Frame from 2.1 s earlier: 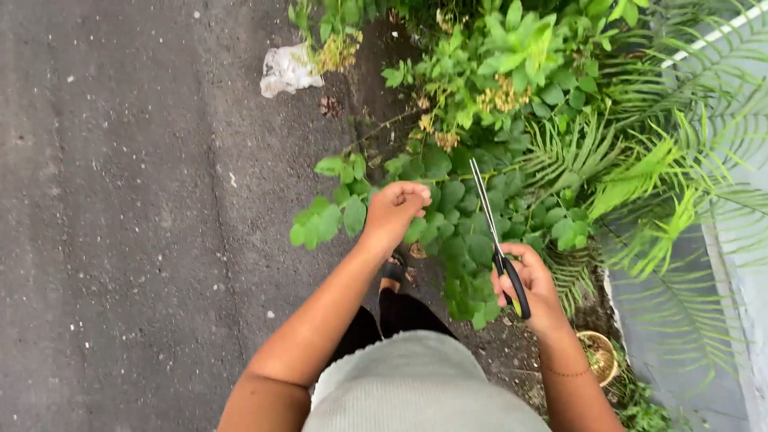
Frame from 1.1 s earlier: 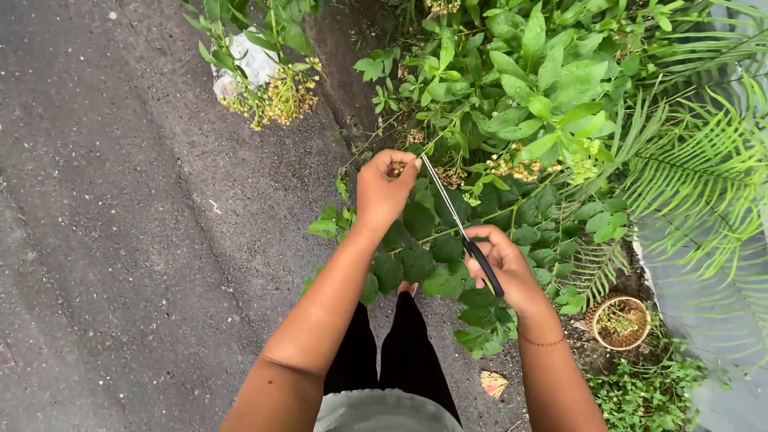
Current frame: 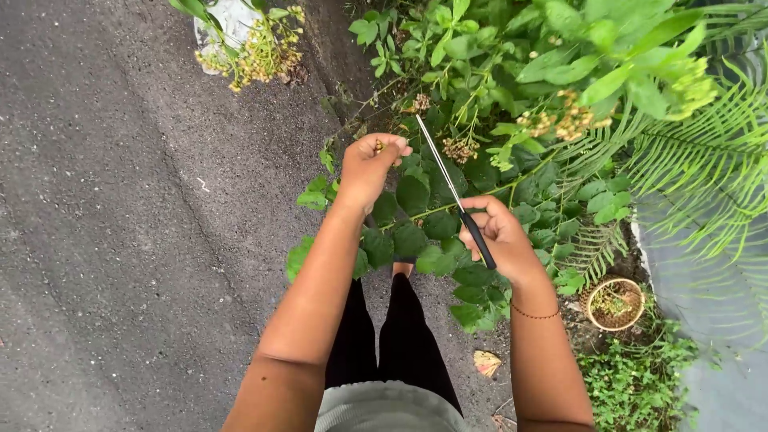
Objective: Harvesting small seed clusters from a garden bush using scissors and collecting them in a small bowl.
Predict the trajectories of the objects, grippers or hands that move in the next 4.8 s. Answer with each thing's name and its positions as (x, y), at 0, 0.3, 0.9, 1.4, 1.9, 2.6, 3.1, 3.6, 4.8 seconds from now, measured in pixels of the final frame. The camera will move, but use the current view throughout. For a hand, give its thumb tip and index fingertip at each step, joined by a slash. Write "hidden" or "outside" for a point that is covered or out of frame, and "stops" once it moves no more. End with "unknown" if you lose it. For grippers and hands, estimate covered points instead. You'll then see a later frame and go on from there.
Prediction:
black and green scissors: (460, 208) (481, 240) (508, 245) (477, 200) (436, 154) (436, 156) (463, 218) (562, 352) outside
bunch of brownish-yellow seed clusters: (380, 146) (402, 162) (459, 141) (409, 127) (390, 124) (391, 130) (424, 180) (538, 292) (693, 402)
left hand: (398, 145)/(405, 141) (412, 154)/(417, 153) (482, 142)/(473, 136) (417, 120)/(416, 117) (393, 113)/(396, 110) (394, 120)/(399, 117) (442, 168)/(446, 165) (580, 307)/(576, 298) (738, 421)/(730, 417)
right hand: (461, 234)/(461, 205) (480, 269)/(481, 238) (505, 273)/(506, 245) (479, 226)/(477, 202) (445, 176)/(441, 158) (445, 177)/(443, 159) (459, 242)/(465, 220) (555, 374)/(556, 354) outside

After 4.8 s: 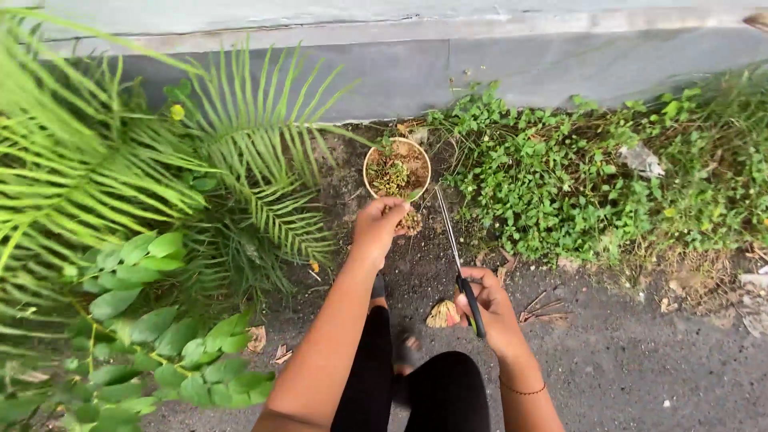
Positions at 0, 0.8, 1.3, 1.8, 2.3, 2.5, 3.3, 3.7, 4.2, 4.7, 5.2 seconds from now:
black and green scissors: (460, 271) (435, 192) (432, 194) (430, 196) (418, 242) (408, 278) outside outside outside outside outside
bunch of brownish-yellow seed clusters: (408, 220) (399, 174) (391, 170) hidden hidden hidden hidden hidden hidden hidden hidden
left hand: (408, 205)/(409, 205) (401, 171)/(400, 171) (390, 168)/(388, 167) (382, 170)/(382, 164) (330, 232)/(331, 221) (304, 286)/(303, 273) outside outside outside outside outside
right hand: (456, 296)/(456, 274) (439, 205)/(436, 192) (434, 203)/(431, 195) (435, 208)/(430, 198) (432, 263)/(420, 243) (429, 300)/(409, 281) outside outside outside outside unknown

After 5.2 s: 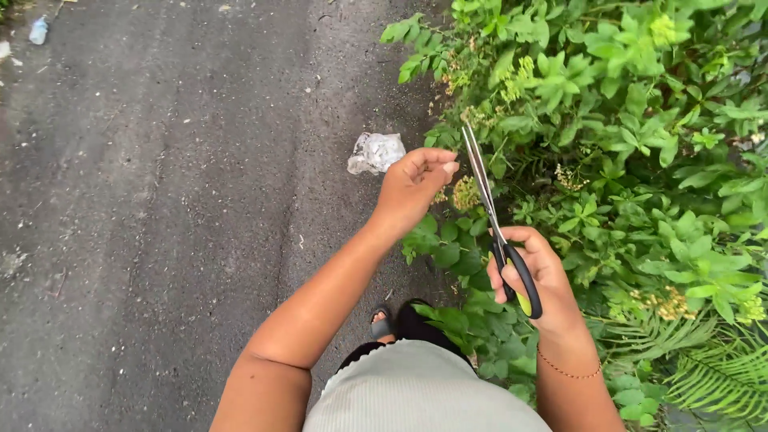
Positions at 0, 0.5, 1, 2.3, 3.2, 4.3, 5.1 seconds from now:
black and green scissors: (498, 234) (495, 89) (495, 31) outside outside outside outside
left hand: (448, 167)/(455, 157) (440, 13)/(445, 7) outside outside outside outside outside
right hand: (505, 267)/(495, 236) (494, 111)/(490, 101) (493, 46)/(493, 45) outside outside outside outside

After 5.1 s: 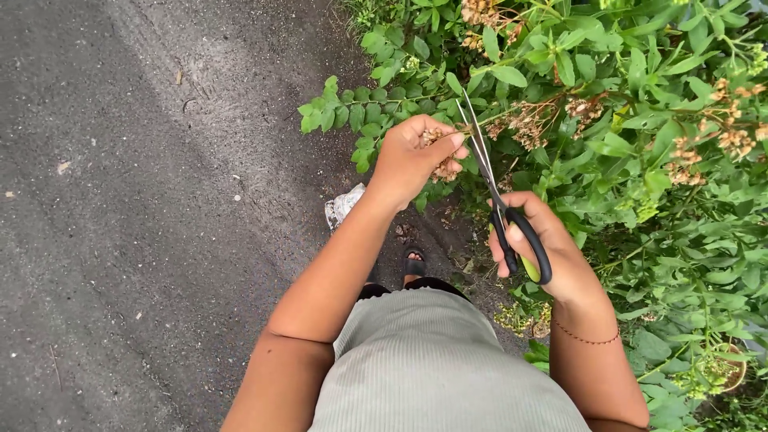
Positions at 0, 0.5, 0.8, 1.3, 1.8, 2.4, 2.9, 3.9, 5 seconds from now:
black and green scissors: (498, 202) (466, 170) (455, 185) (444, 199) (453, 229) (450, 278) outside outside outside
bunch of dry tan seed clusters: (439, 151) (415, 144) (400, 153) (393, 168) (396, 199) (389, 233) (511, 397) outside outside
left hand: (455, 140)/(457, 138) (432, 132)/(430, 131) (415, 141)/(416, 141) (410, 157)/(411, 157) (412, 189)/(412, 189) (402, 223)/(403, 219) (531, 415)/(527, 403) outside outside
right hand: (509, 230)/(490, 210) (476, 192)/(462, 183) (463, 204)/(453, 192) (453, 223)/(444, 208) (448, 256)/(451, 233) (449, 310)/(449, 279) outside outside outside

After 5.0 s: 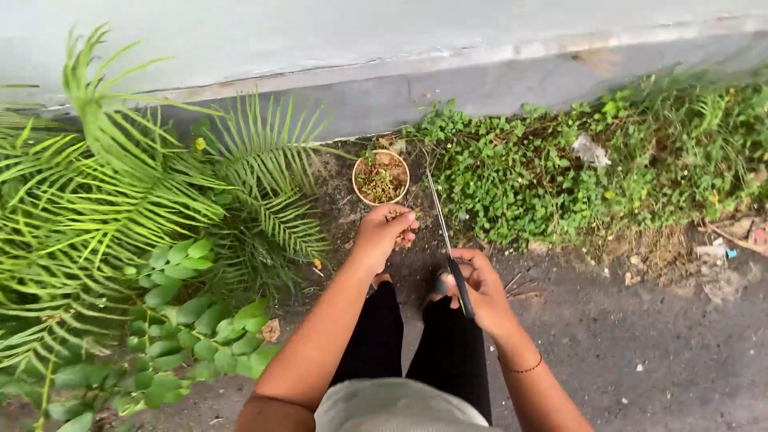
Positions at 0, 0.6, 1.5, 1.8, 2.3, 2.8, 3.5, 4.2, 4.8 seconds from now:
black and green scissors: (450, 254) (426, 187) (414, 183) (415, 183) (417, 184) (408, 189) (355, 314) outside (96, 387)
bunch of dry tan seed clusters: (400, 228) (390, 192) (384, 172) (390, 177) hidden hidden hidden hidden hidden
left hand: (413, 214)/(409, 213) (393, 180)/(393, 182) (388, 170)/(384, 163) (385, 170)/(386, 165) (386, 172)/(385, 166) (360, 182)/(355, 174) (300, 377)/(290, 360) outside outside
right hand: (448, 279)/(449, 257) (428, 199)/(427, 186) (417, 192)/(415, 183) (418, 192)/(417, 183) (420, 193)/(417, 184) (416, 204)/(408, 194) (377, 329)/(358, 308) outside (113, 396)/(109, 380)

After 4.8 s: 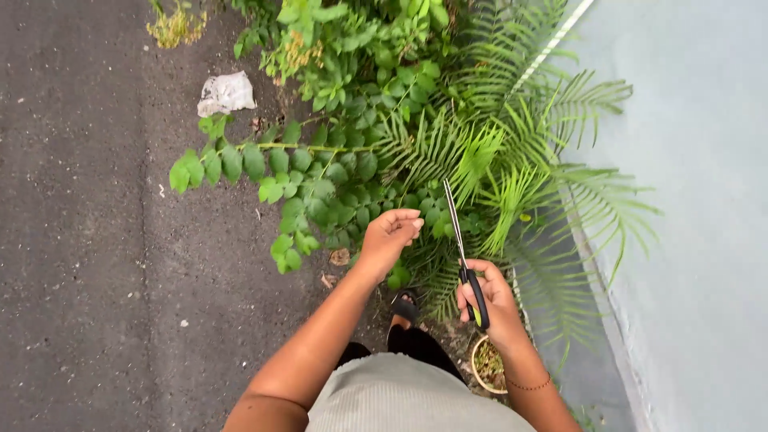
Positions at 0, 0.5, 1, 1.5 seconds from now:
black and green scissors: (463, 264) (501, 195) (506, 117) (521, 49)
left hand: (417, 226)/(416, 216) (454, 158)/(451, 153) (460, 59)/(458, 56) outside
right hand: (465, 283)/(461, 266) (504, 213)/(500, 201) (507, 129)/(504, 124) (522, 58)/(518, 57)

